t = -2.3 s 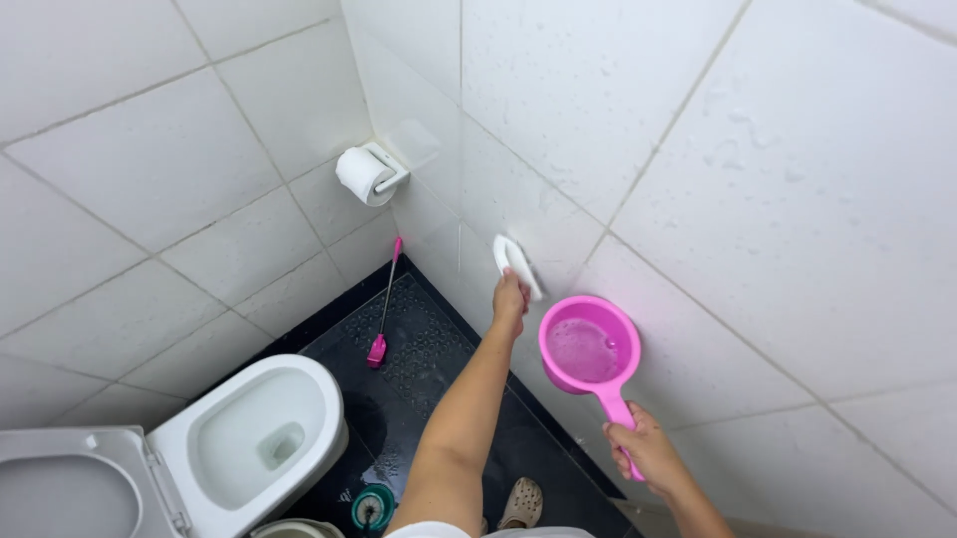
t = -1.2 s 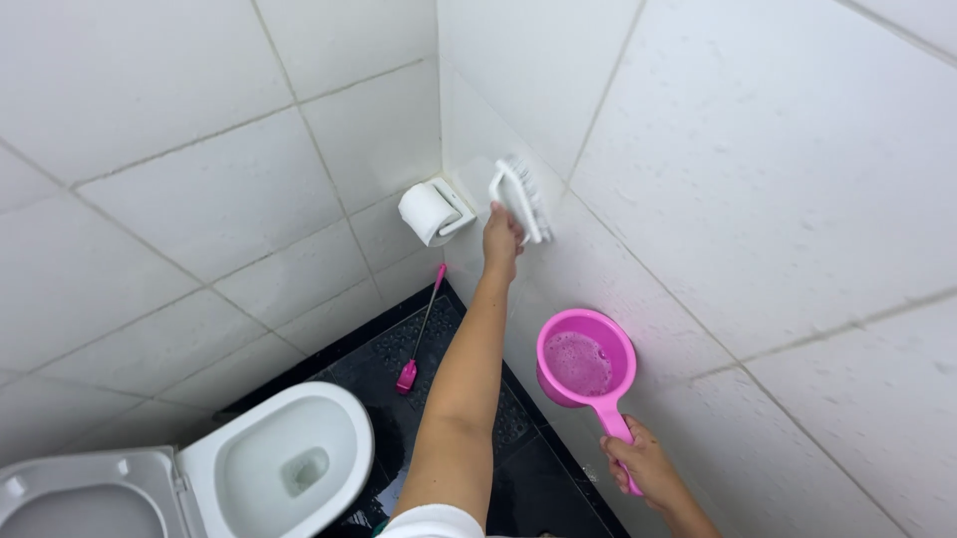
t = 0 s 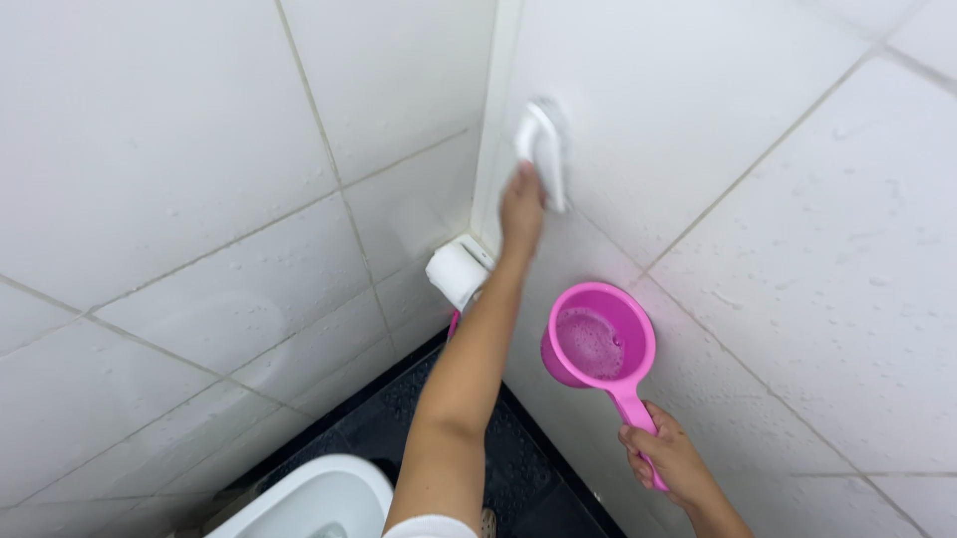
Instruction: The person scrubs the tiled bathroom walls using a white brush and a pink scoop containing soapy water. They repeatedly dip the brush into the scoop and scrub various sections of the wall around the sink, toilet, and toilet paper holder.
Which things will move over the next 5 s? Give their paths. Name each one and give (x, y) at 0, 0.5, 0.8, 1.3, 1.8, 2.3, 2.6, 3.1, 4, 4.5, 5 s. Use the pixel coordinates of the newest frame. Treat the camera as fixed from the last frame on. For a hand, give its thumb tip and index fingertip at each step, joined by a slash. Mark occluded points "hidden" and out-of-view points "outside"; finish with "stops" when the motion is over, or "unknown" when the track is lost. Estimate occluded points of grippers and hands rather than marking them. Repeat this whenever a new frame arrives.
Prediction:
white scrub brush: (544, 152) (561, 81) (696, 10) outside (510, 193) (504, 153) (562, 207) (495, 238) (531, 288) (612, 246) (648, 375)
pink plastic water scoop: (601, 345) (611, 310) (610, 301) (601, 304) (597, 337) (598, 345) (587, 354) (584, 350) (612, 399) (659, 457) (710, 507)
left hand: (526, 165)/(544, 190) (539, 84)/(562, 116) (649, 55)/(651, 46) outside (484, 186)/(506, 206) (480, 154)/(500, 172) (534, 212)/(553, 234) (469, 231)/(490, 246) (509, 286)/(529, 300) (581, 253)/(601, 279) (622, 375)/(642, 391)
right hand: (624, 429)/(623, 423) (639, 402)/(636, 393) (641, 392)/(637, 384) (635, 390)/(632, 384) (627, 408)/(626, 401) (630, 422)/(627, 413) (615, 425)/(613, 418) (610, 425)/(605, 417) (630, 479)/(631, 463) outside/(683, 520) outside

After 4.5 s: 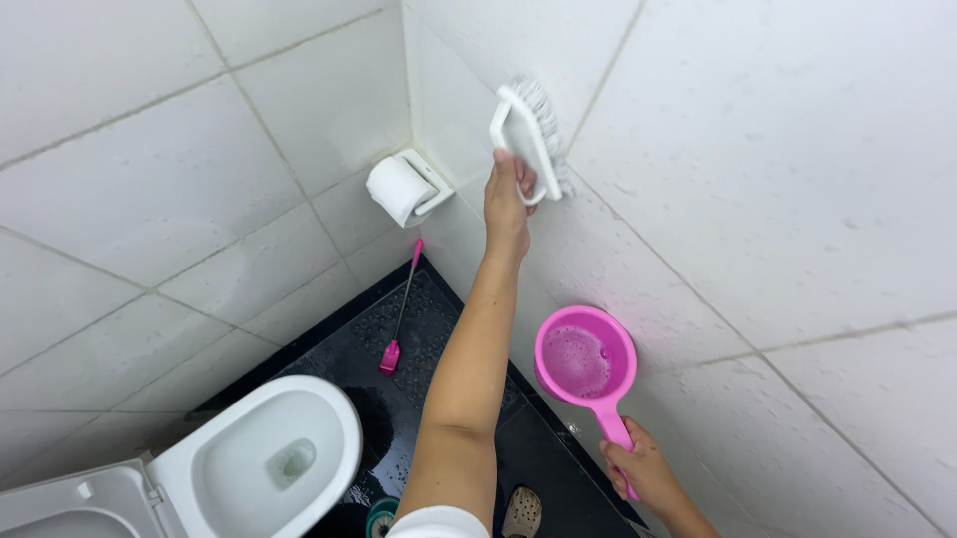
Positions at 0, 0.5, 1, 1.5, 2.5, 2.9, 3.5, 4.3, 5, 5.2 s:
white scrub brush: (529, 142) (578, 285) (581, 352) (538, 176) (724, 369) (660, 397) (656, 371) (602, 359) (702, 413) (727, 483)
pink plastic water scoop: (586, 365) (631, 409) (656, 445) (637, 419) outside outside outside outside outside outside
left hand: (496, 151)/(520, 180) (552, 285)/(572, 301) (562, 346)/(578, 362) (504, 183)/(525, 204) (709, 394)/(709, 387) (654, 416)/(647, 399) (646, 391)/(645, 388) (593, 364)/(599, 371) (697, 431)/(692, 425) (719, 500)/(708, 484)
right hand: (603, 442)/(605, 420) (652, 495)/(650, 477) (670, 534)/(668, 510) (634, 506)/(634, 486) outside outside outside outside outside outside

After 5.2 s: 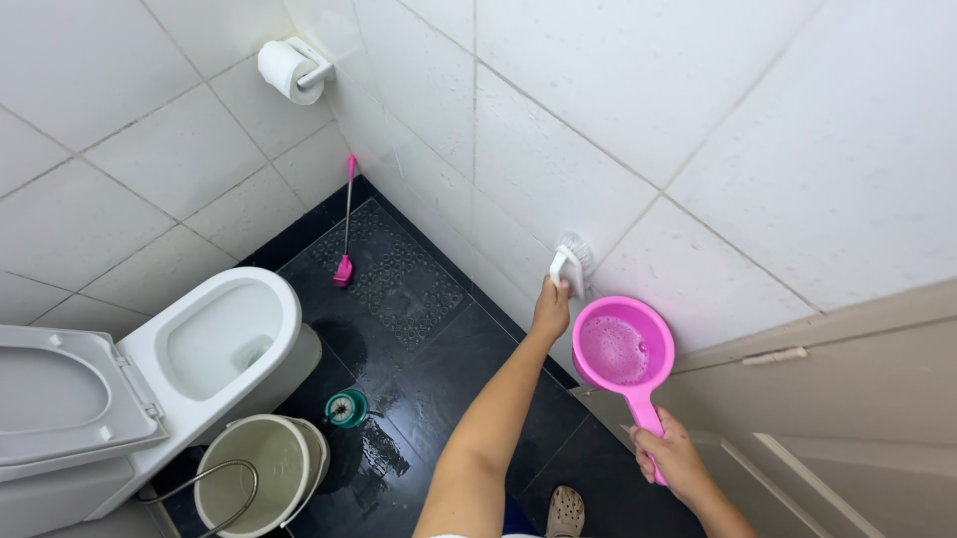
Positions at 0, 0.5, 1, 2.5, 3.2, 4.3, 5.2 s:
white scrub brush: (571, 266) (666, 218) (649, 251) (677, 271) (583, 268) (703, 302) (651, 364)
pink plastic water scoop: (624, 353) (653, 357) (648, 364) (675, 415) (665, 412) (678, 424) (662, 431)
left hand: (562, 278)/(560, 273) (655, 243)/(654, 236) (655, 283)/(654, 283) (657, 289)/(656, 302) (556, 271)/(574, 297) (680, 322)/(677, 341) (670, 391)/(649, 377)
right hand: (633, 427)/(633, 417) (664, 443)/(666, 431) (660, 445)/(657, 425) (697, 497)/(690, 476) (688, 493)/(684, 480) (710, 507)/(704, 485) (691, 507)/(691, 498)

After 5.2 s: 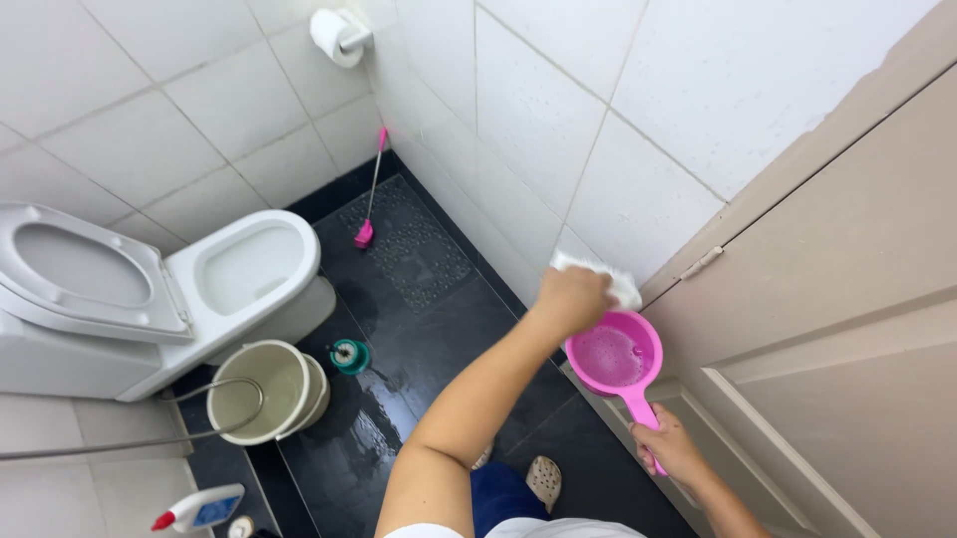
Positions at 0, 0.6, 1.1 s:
white scrub brush: (601, 279) (615, 277) (656, 229)
pink plastic water scoop: (615, 359) (593, 340) (609, 340)
left hand: (615, 302)/(600, 293) (614, 261)/(604, 254) (631, 246)/(641, 242)
right hand: (631, 425)/(634, 421) (594, 407)/(597, 394) (593, 404)/(605, 388)

